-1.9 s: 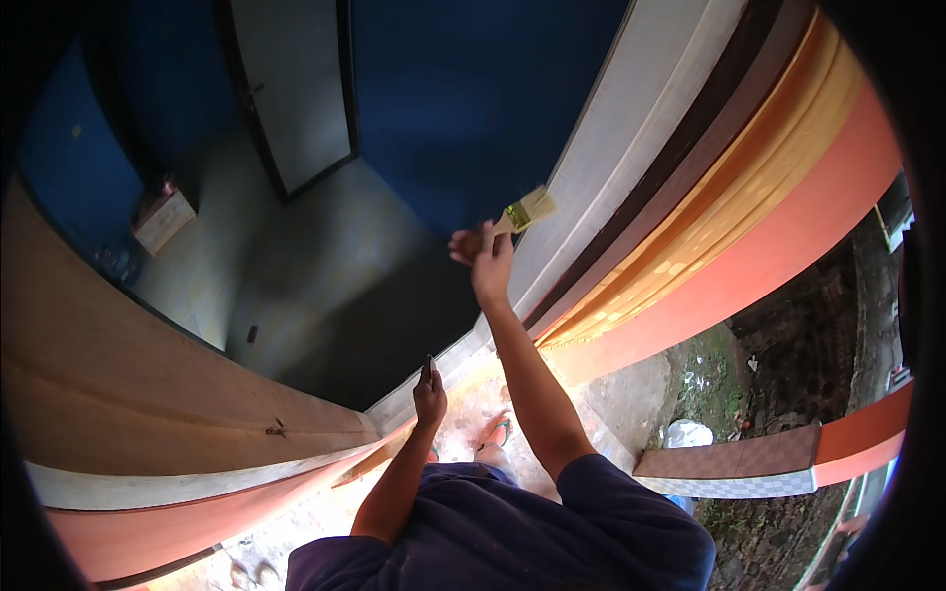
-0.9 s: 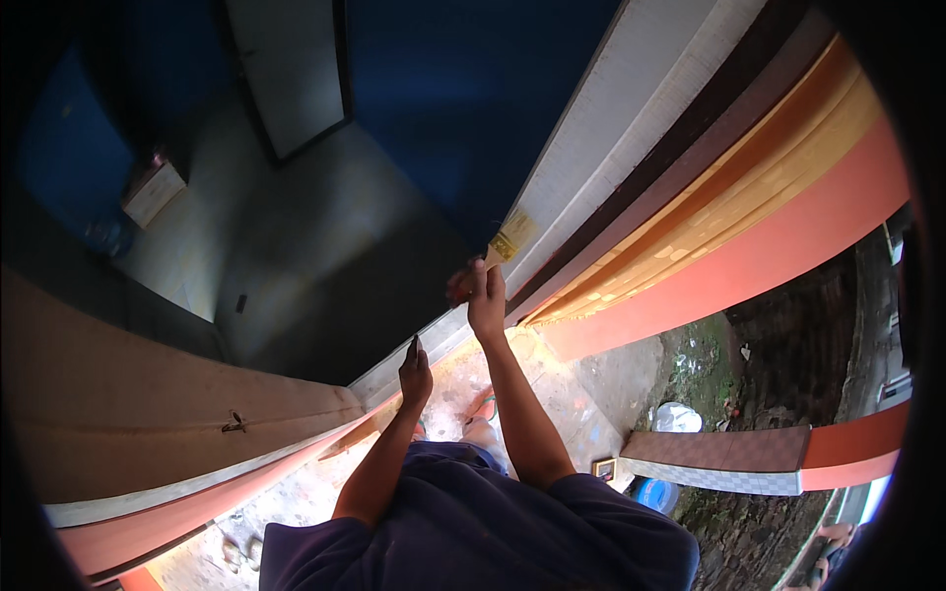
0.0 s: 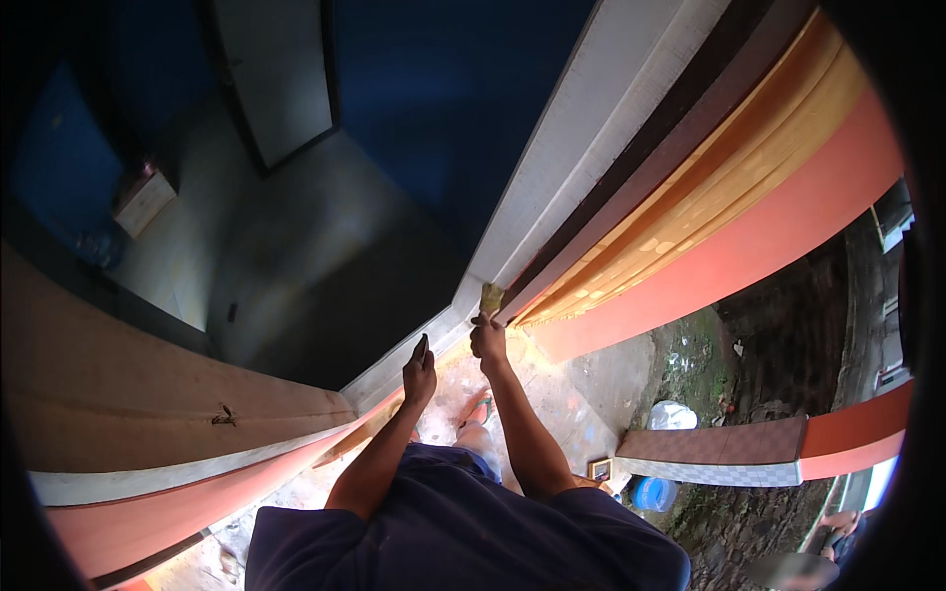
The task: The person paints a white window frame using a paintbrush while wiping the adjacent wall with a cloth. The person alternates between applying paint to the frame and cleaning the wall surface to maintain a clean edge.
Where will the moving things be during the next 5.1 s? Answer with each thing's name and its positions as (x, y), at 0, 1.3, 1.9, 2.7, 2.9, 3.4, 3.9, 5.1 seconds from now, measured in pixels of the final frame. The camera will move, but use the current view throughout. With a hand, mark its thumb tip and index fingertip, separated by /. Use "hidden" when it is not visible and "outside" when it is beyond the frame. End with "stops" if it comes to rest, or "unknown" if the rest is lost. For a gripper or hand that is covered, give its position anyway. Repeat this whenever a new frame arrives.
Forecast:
paintbrush with red-tipped wooden handle: (489, 306) (764, 149) (756, 140) (759, 146) (754, 145) (748, 150) stops
small folded grey sandpaper or cloth: (424, 343) (495, 251) (533, 170) (490, 226) (480, 242) (482, 243) (503, 211) (519, 207)
left hand: (429, 347)/(423, 330) (513, 259)/(490, 239) (560, 209)/(539, 169) (519, 244)/(498, 218) (504, 242)/(480, 227) (506, 248)/(483, 232) (546, 229)/(528, 194) (559, 240)/(551, 206)
right hand: (483, 305)/(473, 316) (739, 139)/(752, 110) (728, 123)/(750, 102) (734, 125)/(756, 103) (732, 129)/(754, 104) (721, 130)/(743, 107) stops

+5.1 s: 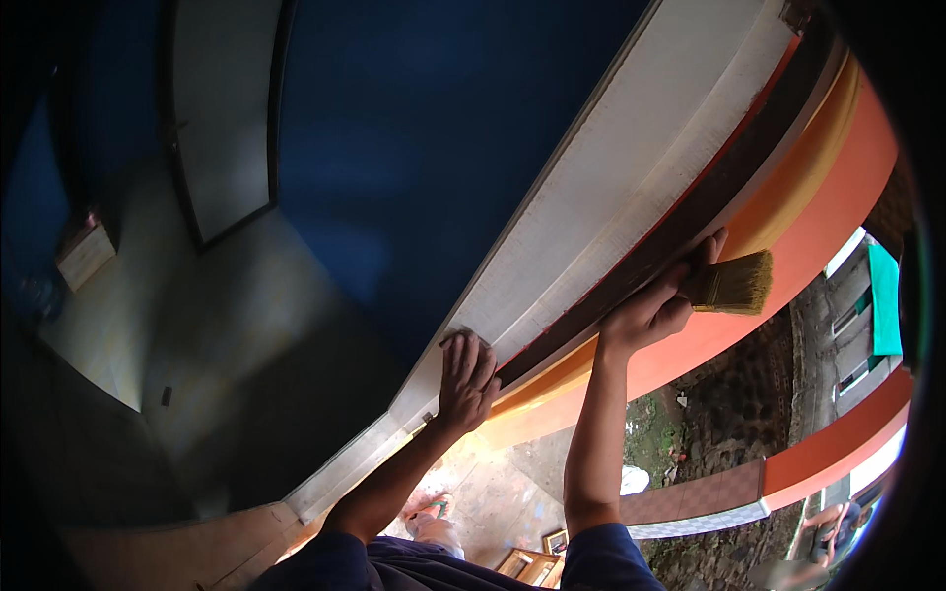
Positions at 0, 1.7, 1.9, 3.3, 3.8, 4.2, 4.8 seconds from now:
paintbrush with red-tipped wooden handle: (707, 287) (724, 264) (725, 270) (559, 377) stops
small folded grey sandpaper or cloth: (458, 338) (397, 396) (412, 363) (436, 317) (426, 344) (395, 396) (398, 409)
left hand: (501, 371)/(492, 336) (430, 384)/(408, 362) (443, 369)/(420, 347) (461, 349)/(436, 316) (444, 365)/(425, 337) (408, 392)/(396, 378) (404, 401)/(393, 396)
right hand: (687, 269)/(711, 235) (694, 259)/(722, 227) (691, 268)/(716, 234) (542, 371)/(578, 344) (550, 367)/(580, 339) stops

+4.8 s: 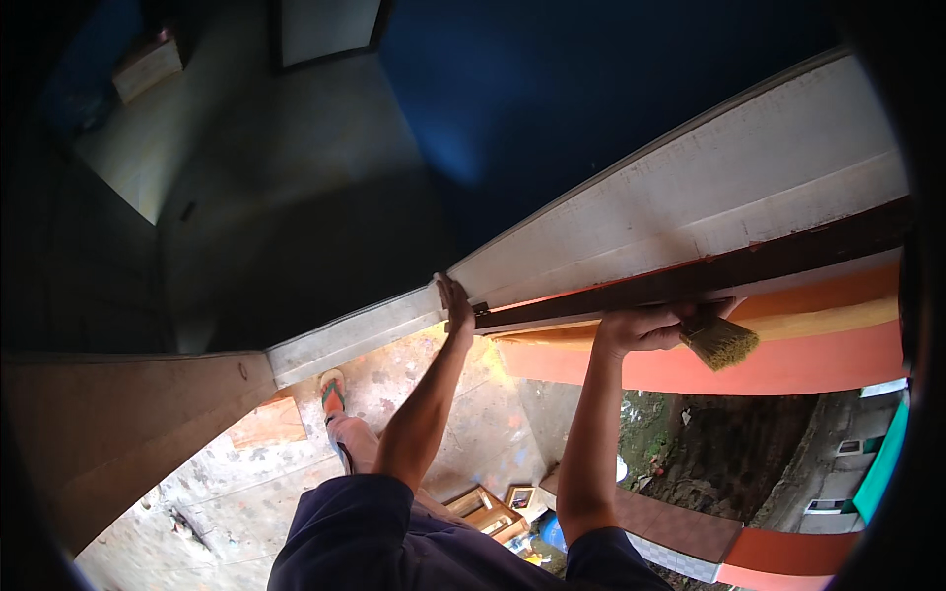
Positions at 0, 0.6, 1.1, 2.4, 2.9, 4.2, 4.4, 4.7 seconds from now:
paintbrush with red-tipped wooden handle: (704, 332) (704, 323) (684, 337) hidden (679, 329) (668, 313) (671, 311) (682, 308)
small folded grey sandpaper or cloth: (442, 287) (439, 281) (443, 282) (438, 283) (436, 280) (447, 267) (441, 269) (440, 285)
left hand: (454, 280)/(442, 270) (458, 282)/(444, 261) (461, 296)/(452, 266) (457, 302)/(453, 273) (459, 294)/(453, 267) (465, 290)/(461, 263) (463, 287)/(460, 258) (458, 299)/(457, 274)
right hand: (693, 312)/(740, 298) (691, 307)/(742, 294) (664, 320)/(708, 294) (660, 366)/(718, 326) (648, 319)/(672, 297) (665, 320)/(682, 307) (661, 312)/(674, 300) (670, 307)/(691, 295)

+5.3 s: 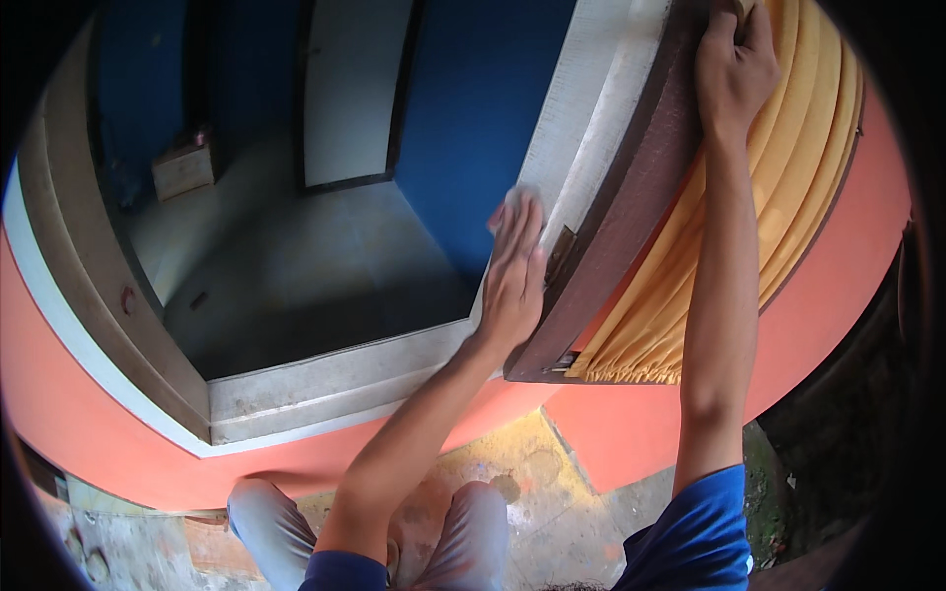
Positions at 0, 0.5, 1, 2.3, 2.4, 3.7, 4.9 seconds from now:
paintbrush with red-tipped wooden handle: (743, 9) outside outside (733, 11) (742, 13) (740, 12) outside
small folded grey sandpaper or cloth: (514, 205) (520, 217) (541, 133) (527, 120) (544, 102) (513, 250) (506, 222)
left hand: (543, 238)/(541, 191) (540, 248)/(541, 200) (565, 165)/(568, 115) (542, 192)/(536, 145) (557, 164)/(551, 118) (534, 284)/(536, 237) (533, 260)/(528, 215)

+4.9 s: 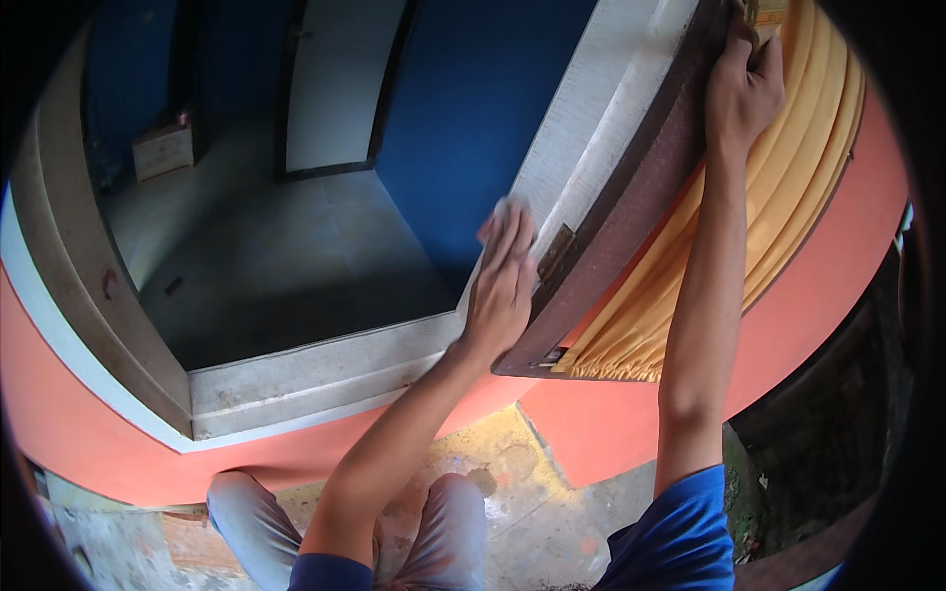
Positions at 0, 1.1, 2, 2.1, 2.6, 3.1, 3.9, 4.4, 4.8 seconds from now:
paintbrush with red-tipped wooden handle: (766, 18) outside (519, 210) (567, 77) (599, 31) (597, 117) outside (641, 151) (527, 322)
small folded grey sandpaper or cloth: (507, 216) (434, 299) (436, 298) (436, 297) (439, 298) (435, 297) stops
left hand: (532, 255)/(530, 210) (441, 318)/(430, 327) (440, 314)/(434, 332) (439, 315)/(434, 330) (442, 314)/(433, 336) stops
right hand: (743, 26)/(740, 15) outside (516, 173)/(527, 169) (553, 76)/(565, 71) (594, 6)/(603, 9) (604, 92)/(605, 98) outside (638, 184)/(640, 172) (546, 308)/(555, 306)

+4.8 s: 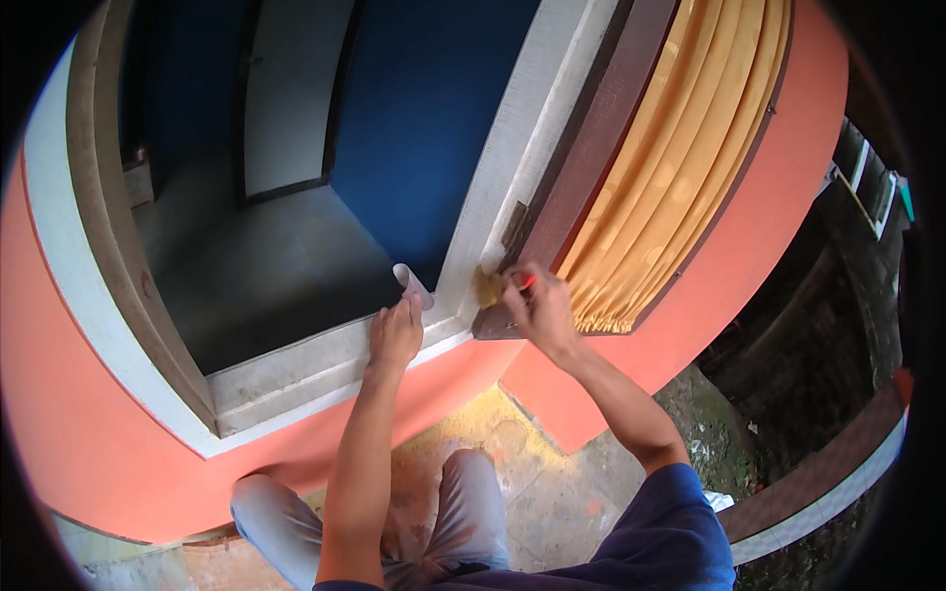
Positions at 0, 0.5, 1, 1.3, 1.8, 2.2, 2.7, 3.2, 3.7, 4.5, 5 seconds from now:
paintbrush with red-tipped wooden handle: (498, 287) (468, 324) (449, 283) (443, 293) (434, 273) (418, 307) (449, 275) (427, 255) (439, 287) (393, 277) (444, 295)
small folded grey sandpaper or cloth: (411, 285) (412, 285) (414, 283) (404, 278) (350, 289) (345, 288) stops
left hand: (417, 297)/(410, 318) (420, 297)/(412, 318) (421, 293)/(415, 314) (410, 290)/(409, 308) (364, 291)/(362, 308) (355, 291)/(352, 306) (350, 293)/(351, 310) (357, 292)/(357, 304) (356, 293)/(356, 303) stops
right hand: (512, 273)/(519, 271) (469, 334)/(469, 323) (448, 273)/(454, 268) (442, 265)/(447, 265) (430, 268)/(433, 266) (433, 284)/(433, 285) (454, 281)/(457, 281) (424, 259)/(426, 256) (416, 254)/(419, 247) (393, 257)/(397, 254) (447, 289)/(449, 284)

